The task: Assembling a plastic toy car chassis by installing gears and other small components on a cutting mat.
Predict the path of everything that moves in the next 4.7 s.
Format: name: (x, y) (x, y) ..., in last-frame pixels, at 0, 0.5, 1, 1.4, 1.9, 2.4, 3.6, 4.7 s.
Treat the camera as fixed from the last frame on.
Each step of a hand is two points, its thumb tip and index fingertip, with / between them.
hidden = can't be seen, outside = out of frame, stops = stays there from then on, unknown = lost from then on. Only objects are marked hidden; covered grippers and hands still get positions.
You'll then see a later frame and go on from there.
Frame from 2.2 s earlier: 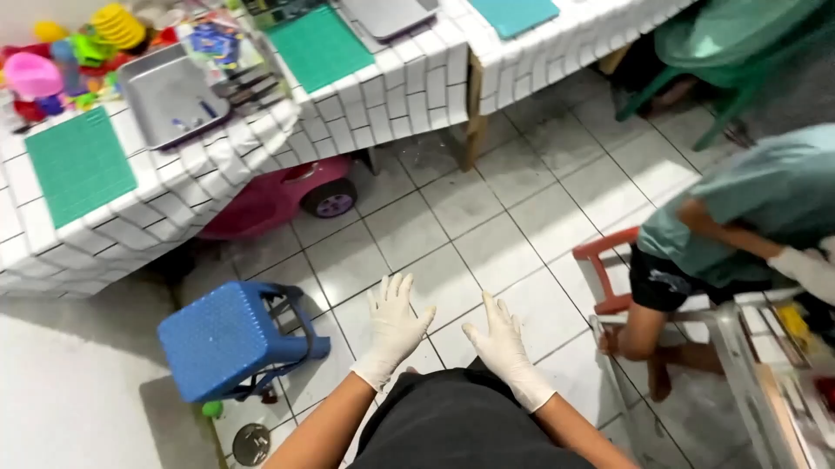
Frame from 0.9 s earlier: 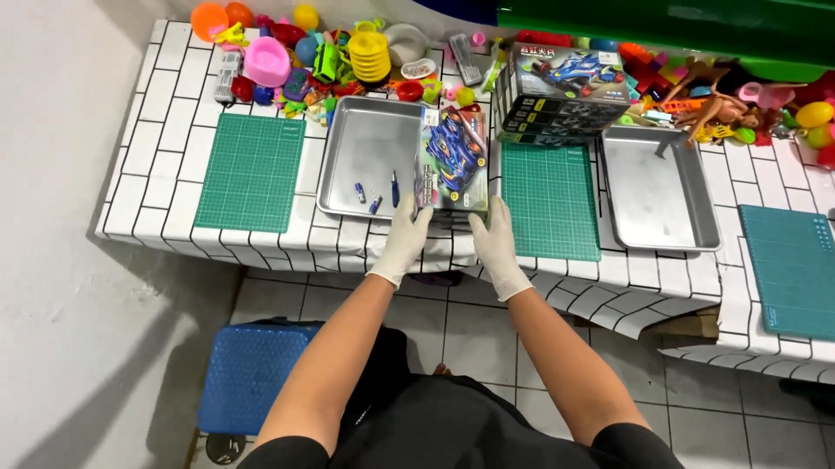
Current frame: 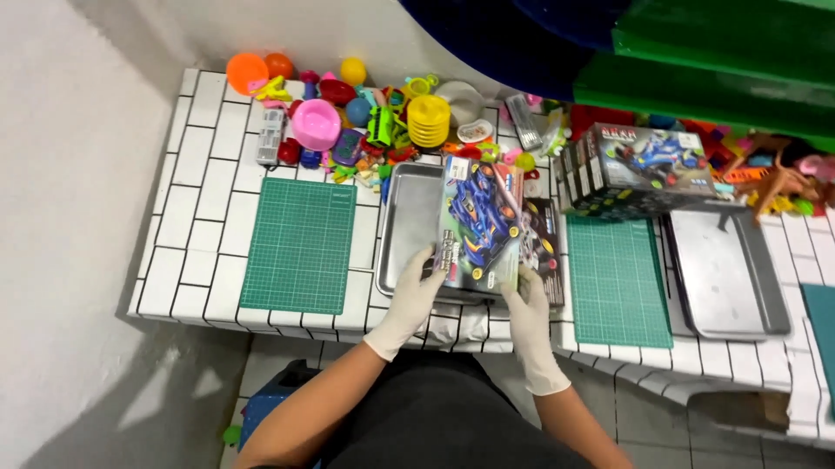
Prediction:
box lid with blue race car artwork: (479, 224) (318, 239) (210, 218) (215, 214) (206, 204) (165, 140) (153, 138) (245, 189)
gray cardboard box base: hidden hidden hidden hidden hidden (199, 170) (237, 219) (439, 196)
black toy car chassis: hidden hidden hidden hidden hidden hidden (253, 222) (444, 189)
red toy car body shell: hidden hidden hidden hidden hidden hidden (257, 194) (426, 185)
left hand: (444, 274)/(431, 247) (289, 299)/(277, 276) (171, 268)/(168, 245) (180, 257)/(179, 235) (170, 248)/(167, 223) (183, 214)/(148, 184) (158, 193)/(127, 177) (215, 233)/(210, 214)
right hand: (502, 284)/(521, 266) (350, 296)/(363, 256) (231, 276)/(257, 245) (229, 266)/(257, 239) (220, 252)/(250, 232) (153, 210)/(191, 179) (257, 234)/(265, 227) (462, 211)/(469, 194)

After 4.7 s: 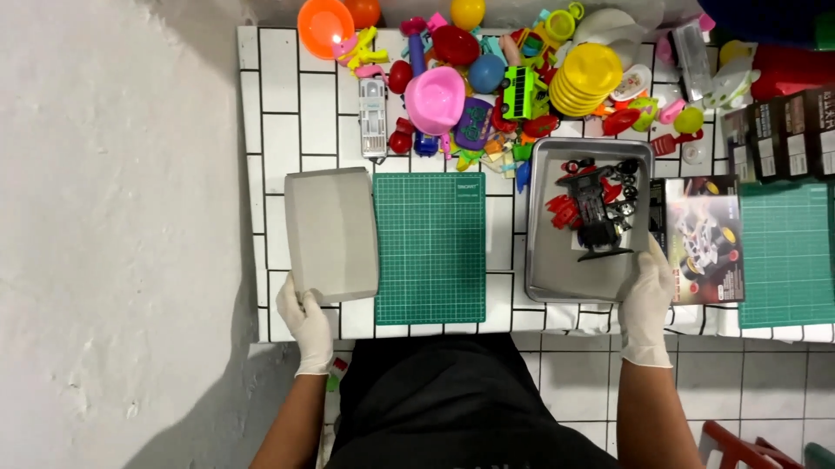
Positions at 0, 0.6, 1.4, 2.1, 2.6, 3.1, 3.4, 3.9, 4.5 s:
gray cardboard box base: (590, 224) (587, 205) (565, 199) (586, 189) (535, 225) (336, 252) (336, 247) (333, 239) (331, 240)
black toy car chassis: (595, 212) (573, 188) (536, 208) (527, 200) stops
colorful sticker sheet: hidden (606, 209) (578, 205) (555, 202) stops
red toy car body shell: (569, 208) (592, 173) (542, 190) (537, 177) stops
left hand: (309, 293)/(294, 270) (325, 306)/(302, 280) (328, 300)/(305, 280) (320, 297)/(298, 282) (325, 296)/(307, 277) (314, 306)/(300, 272) (317, 303)/(297, 274) (314, 290)/(297, 273) (312, 290)/(298, 275)
right hand: (640, 257)/(644, 231) (616, 227)/(623, 204) (566, 234)/(578, 210) (587, 225)/(587, 205) (555, 265)/(560, 248) (374, 276)/(384, 242) (372, 288)/(372, 254) (369, 284)/(368, 255) (370, 287)/(361, 261)

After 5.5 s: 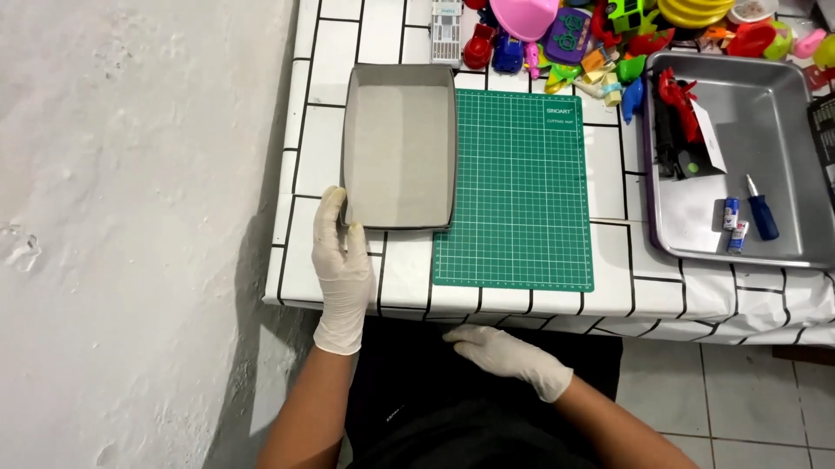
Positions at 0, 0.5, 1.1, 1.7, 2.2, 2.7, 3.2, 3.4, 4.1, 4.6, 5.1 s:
gray cardboard box base: (399, 147) (385, 151) (359, 206) (384, 145) (397, 152) (376, 143) (381, 148) stops
black toy car chassis: (667, 133) (667, 133) (667, 133) (667, 133) (667, 133) (667, 133) (667, 133) (667, 133) (707, 127) (705, 128) (527, 187)
colorful sticker sheet: (708, 138) (708, 138) (708, 138) (708, 138) (708, 138) (708, 138) (757, 149) (758, 158) stops
left hand: (356, 222)/(340, 190) (347, 227)/(319, 185) (330, 271)/(308, 228) (369, 214)/(338, 182) (383, 243)/(378, 220) (376, 241)/(365, 211) (377, 242)/(373, 214) (371, 238)/(358, 196) (369, 237)/(355, 196) (363, 232)/(364, 218) (518, 251)/(521, 207)
right hand: (458, 343)/(446, 340) (437, 400)/(435, 390) (458, 362)/(452, 352) (472, 362)/(466, 352) (526, 374)/(515, 358) (723, 182)/(773, 132) (762, 159)/(816, 133) (688, 166)/(717, 138) (749, 161)/(745, 150) (742, 179)/(745, 165) (557, 228)/(554, 220)

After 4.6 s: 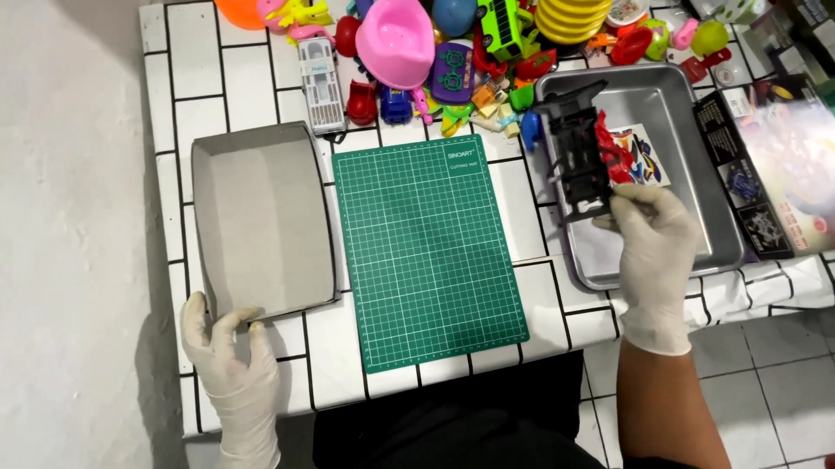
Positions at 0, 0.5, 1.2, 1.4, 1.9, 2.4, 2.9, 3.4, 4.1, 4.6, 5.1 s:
black toy car chassis: (578, 151) (426, 232) stops
left hand: (258, 328)/(254, 316) (414, 331)/(405, 290) (427, 303)/(418, 258) (429, 295)/(418, 243) (425, 290)/(416, 235) (425, 287)/(418, 233) (426, 286)/(417, 236) stops
right hand: (616, 204)/(616, 189) (461, 273)/(458, 263) (453, 296)/(448, 240) (445, 290)/(435, 237) (443, 289)/(430, 231) (448, 285)/(430, 229) (449, 284)/(429, 229) (451, 286)/(429, 231) stops

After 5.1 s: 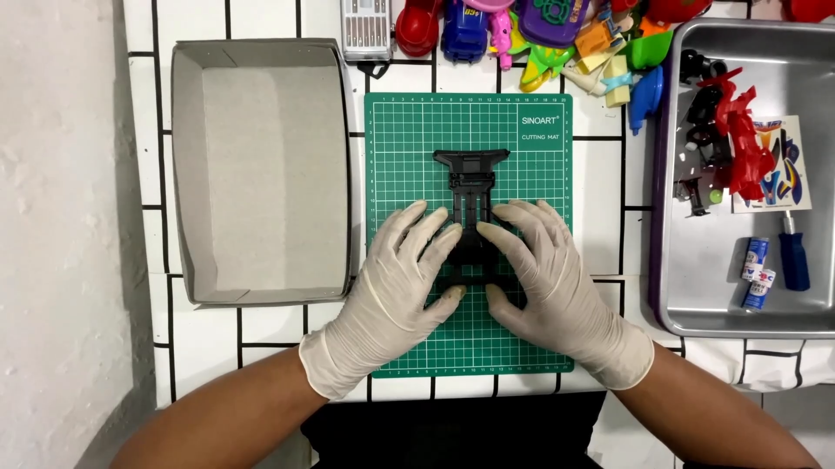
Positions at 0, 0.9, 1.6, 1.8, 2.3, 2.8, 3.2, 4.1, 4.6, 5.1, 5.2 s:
black toy car chassis: (471, 216) (470, 215) (470, 219) (469, 222) (466, 237) (468, 236) (465, 228) (469, 215) (478, 221) (469, 213) (469, 213)
red toy car body shell: (744, 143) (744, 143) (744, 143) (744, 143) (744, 143) (744, 143) (744, 143) (744, 143) (749, 108) (730, 64) (731, 63)
left hand: (463, 286)/(463, 225) (462, 284)/(463, 222) (461, 285)/(462, 221) (459, 287)/(461, 224) (458, 293)/(456, 229) (460, 288)/(458, 225) (458, 282)/(457, 220) (458, 280)/(460, 213) (479, 277)/(479, 223) (646, 195)/(644, 167) (668, 144)/(663, 123)
right hand: (496, 282)/(476, 219) (494, 281)/(475, 217) (491, 283)/(473, 218) (487, 282)/(475, 218) (520, 245)/(527, 201) (523, 229)/(526, 196) (526, 224)/(525, 188) (535, 223)/(529, 185) (732, 144)/(735, 130) (703, 112)/(704, 105) (702, 114)/(702, 108)

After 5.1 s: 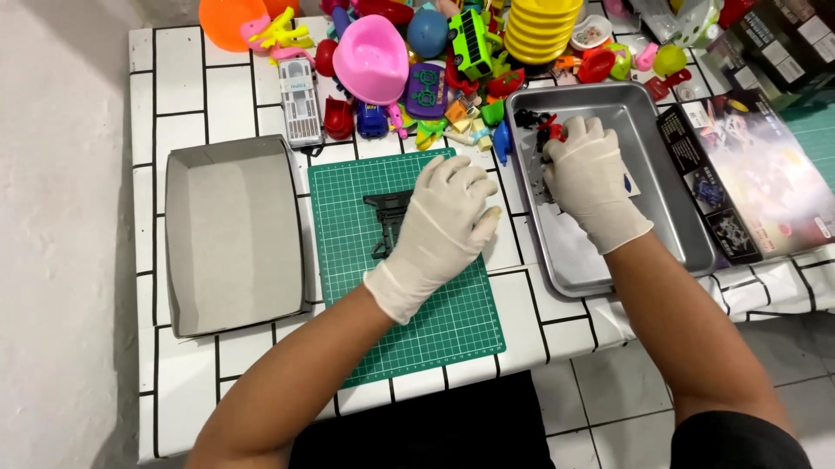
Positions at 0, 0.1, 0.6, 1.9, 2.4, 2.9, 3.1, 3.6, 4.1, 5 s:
red toy car body shell: (557, 133) (556, 132) (574, 143) (555, 158) stops
left hand: (502, 202)/(494, 186) (515, 176)/(508, 166) (534, 145)/(532, 134) (404, 219)/(396, 189) (402, 221)/(393, 195) (407, 225)/(394, 197) (404, 223)/(396, 196) (404, 225)/(398, 199) (405, 226)/(401, 202) (406, 222)/(404, 205)
right hand: (556, 164)/(554, 159) (555, 165)/(552, 161) (579, 170)/(580, 157) (407, 221)/(410, 196) (403, 226)/(409, 200) (401, 228)/(405, 200) (408, 221)/(413, 189) (411, 227)/(413, 202) (413, 226)/(416, 209) (421, 223)/(421, 212)

